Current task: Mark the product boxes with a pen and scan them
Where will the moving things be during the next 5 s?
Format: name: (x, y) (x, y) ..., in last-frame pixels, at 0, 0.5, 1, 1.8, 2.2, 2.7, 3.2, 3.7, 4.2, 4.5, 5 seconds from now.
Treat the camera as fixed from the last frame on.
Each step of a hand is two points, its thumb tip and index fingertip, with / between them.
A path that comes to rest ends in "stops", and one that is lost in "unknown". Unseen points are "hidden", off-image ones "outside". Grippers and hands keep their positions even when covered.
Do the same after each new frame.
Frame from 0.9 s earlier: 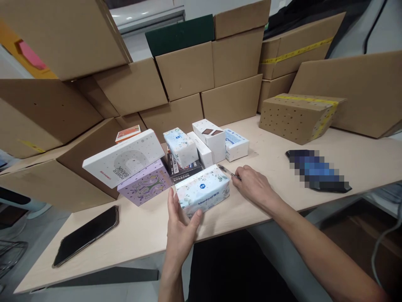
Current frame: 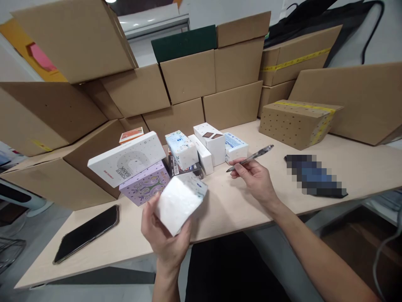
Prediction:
blue and white floral tissue pack: (182, 201) (196, 185) (204, 193) (204, 194) (203, 192) (200, 188) (182, 182) stops
black and clear pen: (250, 158) (264, 161) (262, 177) (248, 179) (267, 167) (246, 171) (247, 177) stops
rugged black handheld scanner: (315, 176) (315, 176) (315, 176) (315, 176) (315, 176) (315, 176) (307, 167) (301, 175) (238, 205) (227, 203) (216, 197)
left hand: (192, 212)/(150, 200) (204, 204)/(182, 182) (207, 211)/(190, 188) (207, 213)/(191, 188) unknown
right hand: (235, 164)/(235, 161) (248, 160)/(242, 159) (222, 178)/(222, 184) (216, 177)/(215, 183) (230, 164)/(229, 171) (244, 181)/(248, 181) (281, 173)/(306, 161) (296, 185)/(323, 170) (244, 230)/(271, 184) (231, 224)/(255, 178) (223, 216)/(243, 170)

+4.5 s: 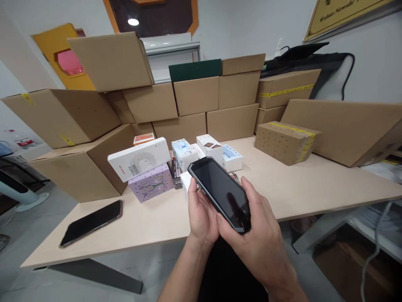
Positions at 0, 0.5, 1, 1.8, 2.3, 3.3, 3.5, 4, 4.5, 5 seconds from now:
blue and white floral tissue pack: (185, 180) (185, 180) (185, 180) (185, 180) (199, 186) (244, 151) stops
rugged black handheld scanner: (220, 194) (203, 190) (202, 187) (263, 180) (277, 187) (266, 191) stops
dotted cardboard box with yellow tape: (286, 142) (286, 142) (286, 142) (286, 142) (286, 142) (286, 142) (286, 142) (287, 141) (253, 163) (202, 196)
left hand: (196, 176)/(222, 169) (192, 173)/(215, 166) (190, 174)/(214, 166) (184, 213)/(180, 205) (204, 197)/(185, 179) (212, 205)/(204, 190) (213, 206)/(208, 193) (215, 205)/(213, 195) (172, 205)/(171, 197) (161, 209)/(165, 198)
right hand: (223, 209)/(241, 176) (217, 204)/(233, 169) (215, 202)/(233, 168) (260, 189)/(285, 168) (271, 193)/(289, 180) (247, 154)/(254, 148) (278, 135)/(301, 125) (294, 140)/(319, 131) unknown

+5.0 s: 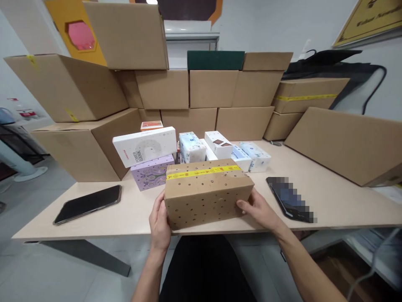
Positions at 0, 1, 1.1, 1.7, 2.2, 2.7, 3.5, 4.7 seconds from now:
black and clear pen: (246, 187) (246, 187) (246, 187) (246, 187) (273, 170) (242, 167) (245, 166) (248, 203)
dotted cardboard box with yellow tape: (207, 193) (203, 197) (203, 197) (204, 193) (205, 188) (203, 188) (201, 187) (187, 194)
left hand: (163, 200)/(167, 189) (160, 199)/(166, 208) (157, 198)/(165, 208) (153, 209)/(153, 198) (209, 203)/(215, 194) (210, 201)/(214, 194) (210, 200)/(214, 194) (231, 229)/(237, 224)
right hand: (238, 200)/(234, 179) (245, 207)/(230, 192) (240, 212)/(230, 192) (248, 185)/(254, 188) (263, 170)/(260, 176) (220, 171)/(222, 178) (227, 169)/(226, 175) (274, 200)/(303, 192)

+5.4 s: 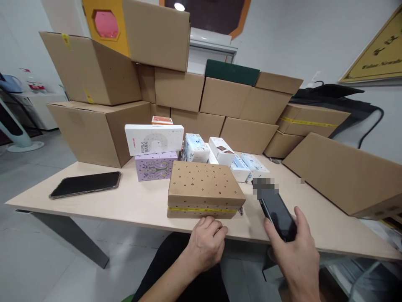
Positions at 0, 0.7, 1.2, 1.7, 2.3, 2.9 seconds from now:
rugged black handheld scanner: (276, 211) (230, 211) (230, 208) (225, 207) (223, 205) (262, 211)
left hand: (221, 233)/(228, 231) (209, 188)/(231, 189) (211, 188)/(231, 187) (208, 188)/(228, 186) (206, 187)/(226, 186) (203, 211)/(220, 203)
right hand: (266, 218)/(295, 207) (226, 227)/(257, 200) (225, 223)/(255, 197) (220, 221)/(249, 195) (217, 221)/(247, 195) (250, 220)/(291, 205)

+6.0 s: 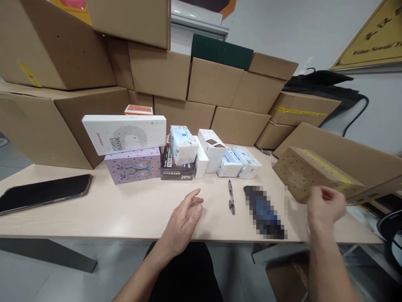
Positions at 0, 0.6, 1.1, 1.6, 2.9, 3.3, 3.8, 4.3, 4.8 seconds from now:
blue and white floral tissue pack: (246, 162) (248, 161) (189, 202) (183, 189) (184, 189) (185, 192) (182, 194) stops
black and clear pen: (231, 197) (231, 197) (231, 197) (231, 197) (231, 197) (231, 197) (230, 190) (219, 175) (198, 168)
left hand: (199, 205)/(199, 190) (200, 204)/(202, 194) (162, 193)/(164, 182) (156, 195)/(165, 185) (171, 206)/(160, 184) (170, 211)/(169, 187) (178, 205)/(178, 192) (188, 199)/(187, 187) (186, 198)/(186, 188)

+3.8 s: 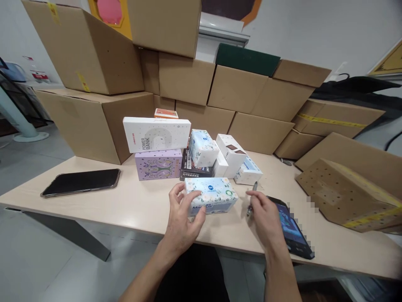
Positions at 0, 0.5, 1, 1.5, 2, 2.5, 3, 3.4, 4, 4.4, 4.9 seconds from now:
black and clear pen: (252, 197) (257, 180) (232, 171) (226, 173) (227, 172) (245, 202) (239, 205) stops
rugged black handheld scanner: (291, 227) (291, 227) (291, 227) (291, 227) (291, 227) (291, 227) (285, 227) (280, 218) (239, 216) (209, 216) (218, 213)
left hand: (199, 206)/(200, 193) (210, 201)/(210, 189) (208, 200)/(209, 190) (208, 201)/(209, 190) (207, 200)/(209, 190) (203, 221)/(209, 215) (215, 224)/(221, 219) (216, 222)/(222, 215) (208, 202)/(216, 198) (192, 189)/(209, 193) (197, 183)/(215, 181)
right hand: (252, 196)/(246, 193) (249, 168)/(240, 168) (214, 172)/(214, 177) (210, 174)/(210, 181) (214, 173)/(212, 178) (250, 202)/(240, 186) (259, 209)/(271, 197) (271, 222)/(294, 217) (229, 232)/(264, 214) (202, 230)/(227, 214) (209, 229)/(237, 212)

